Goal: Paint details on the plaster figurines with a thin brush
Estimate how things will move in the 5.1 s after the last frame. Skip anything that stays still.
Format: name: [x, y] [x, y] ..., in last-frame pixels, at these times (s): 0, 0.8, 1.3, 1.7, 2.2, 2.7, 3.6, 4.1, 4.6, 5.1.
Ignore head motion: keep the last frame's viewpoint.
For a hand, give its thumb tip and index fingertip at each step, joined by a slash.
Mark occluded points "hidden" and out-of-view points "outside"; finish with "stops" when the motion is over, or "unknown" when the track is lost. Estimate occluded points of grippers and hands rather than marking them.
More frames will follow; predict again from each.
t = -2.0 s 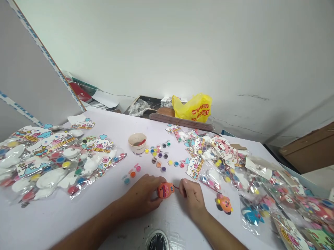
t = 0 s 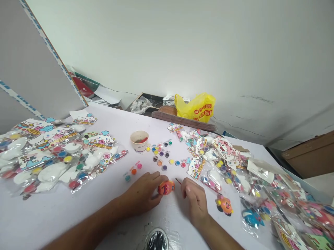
thin red paintbrush: [179, 182] [178, 185] [177, 186] [178, 183] [180, 182] [192, 193] [178, 196] [178, 196] [179, 196] [183, 193]
left hand: [159, 194]/[167, 186] [160, 194]/[167, 187] [161, 194]/[167, 188] [161, 194]/[167, 188] [154, 189]/[164, 175] [151, 190]/[157, 191] [154, 193]/[159, 195] [153, 193]/[159, 195] [153, 192]/[159, 194] [160, 199]/[160, 192]
right hand: [188, 185]/[185, 201] [184, 188]/[186, 206] [181, 190]/[183, 207] [183, 187]/[185, 205] [188, 180]/[186, 197] [198, 192]/[199, 209] [189, 193]/[184, 191] [189, 195]/[184, 195] [190, 195]/[183, 196] [196, 193]/[191, 191]

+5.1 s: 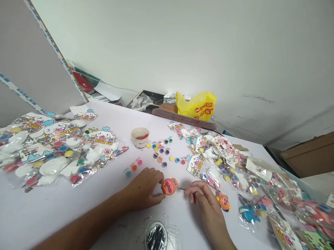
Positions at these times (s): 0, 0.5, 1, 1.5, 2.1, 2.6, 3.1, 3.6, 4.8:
thin red paintbrush: [183, 189] [182, 194] [180, 192] [181, 191] [178, 193] [178, 195] [181, 193] [183, 191] [183, 185]
left hand: [159, 194]/[160, 188] [165, 199]/[164, 183] [165, 192]/[164, 187] [165, 192]/[163, 189] [165, 193]/[163, 189] [165, 193]/[163, 189] [164, 193]/[162, 190] stops
right hand: [195, 189]/[191, 187] [192, 191]/[188, 196] [189, 192]/[184, 197] [191, 194]/[184, 198] [188, 196]/[183, 203] [189, 194]/[182, 200] [186, 193]/[181, 196] [184, 193]/[182, 201] [185, 192]/[181, 196]

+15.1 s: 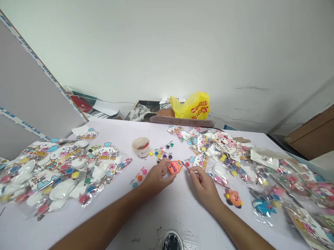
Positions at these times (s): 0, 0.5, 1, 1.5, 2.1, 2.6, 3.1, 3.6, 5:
orange oval plaster figurine with pink and blue details: [175, 167] [176, 167] [178, 168] [178, 168] [178, 167] [177, 168] [177, 167] [192, 193] [252, 242]
thin red paintbrush: [187, 168] [186, 169] [186, 170] [186, 171] [187, 169] [184, 173] [184, 175] [208, 177] [159, 169]
left hand: [174, 175]/[173, 168] [174, 175]/[173, 169] [176, 175]/[173, 171] [175, 174]/[173, 170] [175, 174]/[173, 169] [174, 175]/[173, 168] [173, 175]/[172, 171] [185, 196]/[184, 192] [82, 205]/[87, 195]
right hand: [190, 171]/[190, 177] [190, 173]/[189, 178] [190, 173]/[189, 179] [190, 174]/[188, 179] [191, 173]/[190, 177] [188, 176]/[188, 181] [189, 176]/[189, 181] [205, 177]/[209, 186] [165, 173]/[161, 179]

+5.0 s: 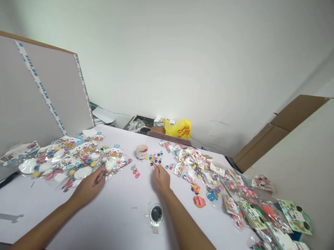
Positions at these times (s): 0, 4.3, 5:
thin red paintbrush: [154, 165] [146, 147] [146, 147]
left hand: [106, 179]/[107, 176] [123, 115]/[127, 118] [158, 176]/[151, 179]
right hand: [159, 167]/[155, 172] [256, 161]/[254, 161] [213, 182]/[215, 190]

